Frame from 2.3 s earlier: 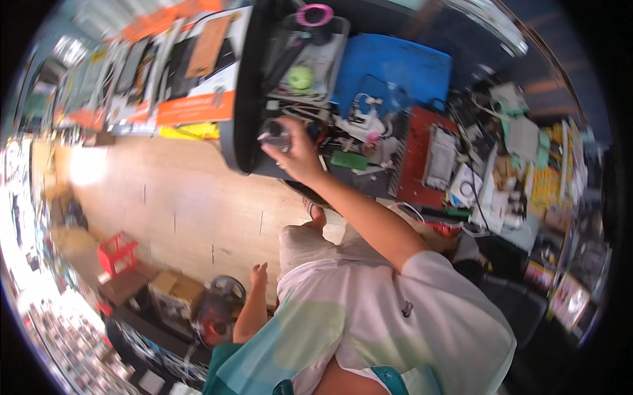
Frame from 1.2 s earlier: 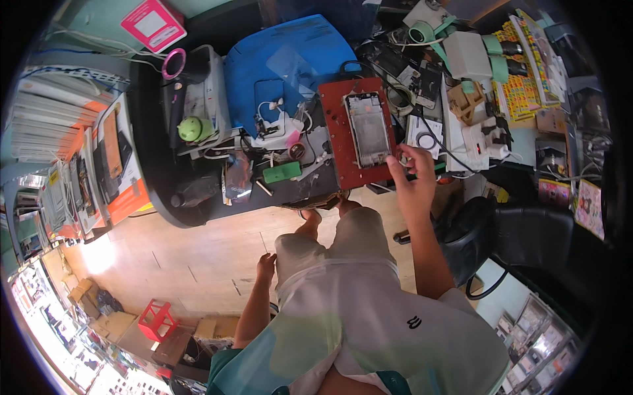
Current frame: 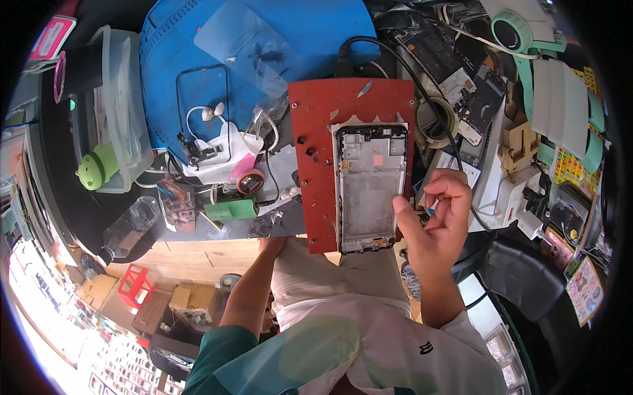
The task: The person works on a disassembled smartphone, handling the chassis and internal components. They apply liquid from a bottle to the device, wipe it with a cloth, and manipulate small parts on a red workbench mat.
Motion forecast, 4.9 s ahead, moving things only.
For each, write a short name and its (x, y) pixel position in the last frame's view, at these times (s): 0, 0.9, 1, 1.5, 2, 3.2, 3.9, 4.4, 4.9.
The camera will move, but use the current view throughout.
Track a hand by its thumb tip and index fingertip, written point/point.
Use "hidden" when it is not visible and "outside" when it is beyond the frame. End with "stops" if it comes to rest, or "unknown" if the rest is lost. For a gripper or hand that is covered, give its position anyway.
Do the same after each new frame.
smartphone chassis with black screen: (371, 188) (372, 188) (372, 188) (372, 187) (371, 188) (372, 179) (365, 199) stops
left hand: (290, 230)/(272, 219) (286, 229)/(271, 221) (285, 228)/(270, 220) (288, 225)/(274, 216) (288, 224)/(274, 216) (291, 227)/(271, 219) (284, 225)/(260, 223) (229, 242)/(228, 241) (189, 233)/(186, 225)
right hand: (396, 204)/(431, 185) (395, 204)/(429, 188) (397, 204)/(430, 187) (400, 207)/(431, 188) (402, 208)/(430, 189) (326, 266)/(346, 182) (463, 250)/(467, 242) (259, 270)/(260, 262) (208, 227)/(212, 217)

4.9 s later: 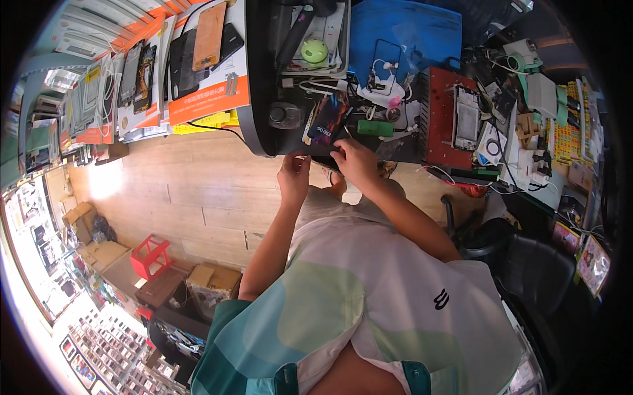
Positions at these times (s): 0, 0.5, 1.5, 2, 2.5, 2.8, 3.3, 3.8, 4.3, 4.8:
double-edge razor blade: hidden hidden hidden hidden hidden hidden (417, 127) (392, 157) (350, 181) (350, 178)
left hand: (308, 158)/(302, 154) (333, 141)/(313, 123) (300, 167)/(295, 167) (315, 153)/(311, 151) (320, 131)/(317, 133) (315, 138)/(310, 140) (320, 129)/(315, 131) (346, 156)/(341, 144) (348, 180)/(346, 177) (346, 187)/(345, 179)
right hand: (333, 153)/(338, 146) (403, 106)/(407, 104) (411, 129)/(414, 126) (387, 121)/(389, 117) (380, 119)/(382, 118) (380, 115)/(381, 114) (425, 127)/(426, 126) (393, 163)/(402, 148) (353, 188)/(359, 167) (357, 174)/(359, 161)

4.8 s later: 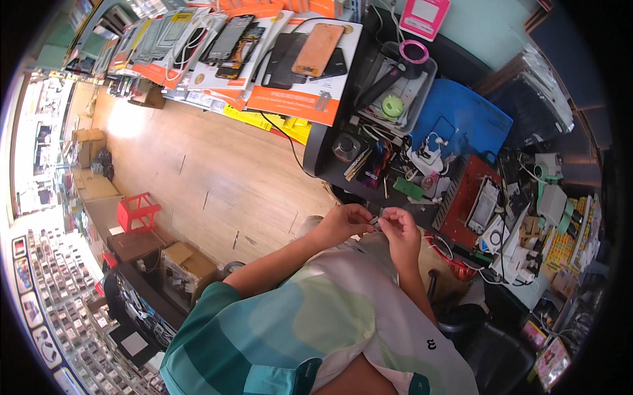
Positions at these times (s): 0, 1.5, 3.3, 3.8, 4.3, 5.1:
double-edge razor blade: (375, 221) (447, 248) hidden hidden hidden hidden
left hand: (370, 227)/(369, 220) (438, 234)/(435, 230) (480, 176)/(470, 170) stops
right hand: (382, 220)/(387, 210) (447, 258)/(450, 249) (479, 212)/(494, 213) (496, 189)/(496, 189) (473, 233)/(477, 237) (467, 233)/(464, 232)

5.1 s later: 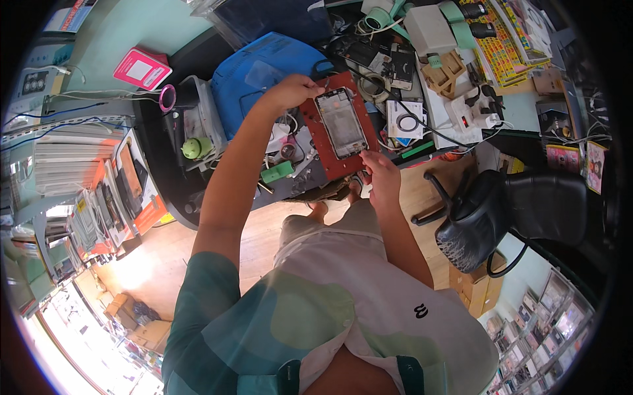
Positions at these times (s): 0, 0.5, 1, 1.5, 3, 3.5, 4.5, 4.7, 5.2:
smartphone chassis with black screen: (341, 123) (341, 123) (338, 113) (344, 111) (339, 138) (337, 141) (329, 134) stops
double-edge razor blade: hidden hidden hidden hidden (367, 101) (355, 116) (326, 122) (322, 123) (321, 123)
left hand: (326, 91)/(318, 93) (322, 90)/(314, 93) (324, 87)/(315, 89) (322, 90)/(315, 92) (350, 157)/(345, 158) (352, 162)/(350, 168) (320, 153)/(306, 142) (322, 149)/(308, 137) (315, 143)/(311, 133)
right hand: (365, 152)/(363, 154) (365, 151)/(367, 153) (323, 128)/(360, 104) (332, 120)/(359, 101) (369, 121)/(364, 105) (362, 150)/(351, 117) (335, 117)/(328, 112) stops

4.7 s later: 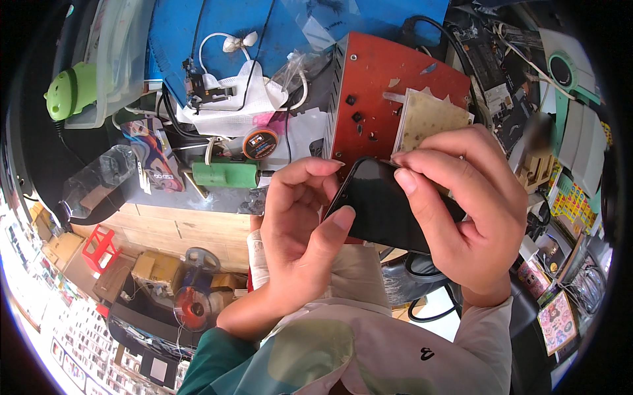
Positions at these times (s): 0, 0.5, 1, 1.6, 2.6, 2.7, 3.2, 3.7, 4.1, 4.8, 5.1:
clear plastic bottle with black cap and orange label: (98, 184) (98, 184) (98, 184) (98, 184) (98, 184) (98, 184) (98, 184) (97, 182) (93, 190) (205, 312) (404, 289)
smartphone chassis with black screen: (389, 208) (390, 208) (386, 206) (378, 206) (384, 208) (386, 207) (384, 209) (383, 209) (372, 207) (417, 223) (417, 223)
left hand: (349, 214)/(328, 161) (343, 193)/(341, 157) (329, 186)/(338, 159) (324, 185)/(341, 161) (329, 184)/(345, 159) (328, 182)/(345, 159) (160, 228)/(140, 218) (119, 173)/(94, 191) (103, 177)/(93, 185) (246, 323)/(178, 244) (359, 316)/(345, 244)
right hand: (418, 168)/(417, 157) (412, 168)/(417, 160) (415, 173)/(417, 163) (409, 177)/(415, 165) (408, 171)/(414, 163) (409, 167)/(416, 163) (410, 166)/(419, 162) (413, 168)/(420, 165) (410, 178)/(410, 165) (350, 350)/(397, 268) (389, 337)/(436, 266)

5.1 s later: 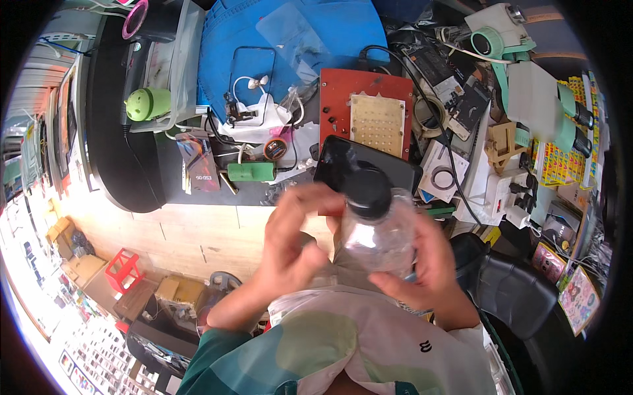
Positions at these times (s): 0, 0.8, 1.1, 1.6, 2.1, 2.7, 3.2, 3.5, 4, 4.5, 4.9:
clear plastic bottle with black cap and orange label: (376, 225) (441, 140) (416, 127) (407, 122) (400, 118) (494, 58) (435, 49) (437, 73) (434, 78) stops
smartphone chassis with black screen: (358, 163) (375, 180) (370, 181) (369, 181) (369, 181) (372, 181) (377, 187) (378, 187) (376, 186) (351, 179) (356, 181)
double-edge razor blade: hidden (361, 163) (361, 169) hidden hidden (368, 170) (367, 179) (365, 177) (364, 177) (358, 176) (367, 176)
left hand: (343, 242)/(328, 191) (328, 170)/(329, 150) (329, 171)/(332, 152) (334, 171)/(337, 153) (333, 169)/(339, 152) (334, 168)/(337, 150) (330, 173)/(337, 157) (328, 172)/(334, 155) (327, 171)/(334, 154) (327, 175)/(333, 156) (333, 176)/(340, 158)
right hand: (378, 281)/(401, 210) (498, 147)/(475, 99) (491, 110)/(447, 80) (477, 95)/(434, 73) (470, 91)/(429, 69) (505, 112)/(508, 41) (429, 78)/(442, 32) (423, 103)/(438, 55) (447, 156)/(486, 117) (369, 188)/(376, 175) (377, 185)/(385, 171)

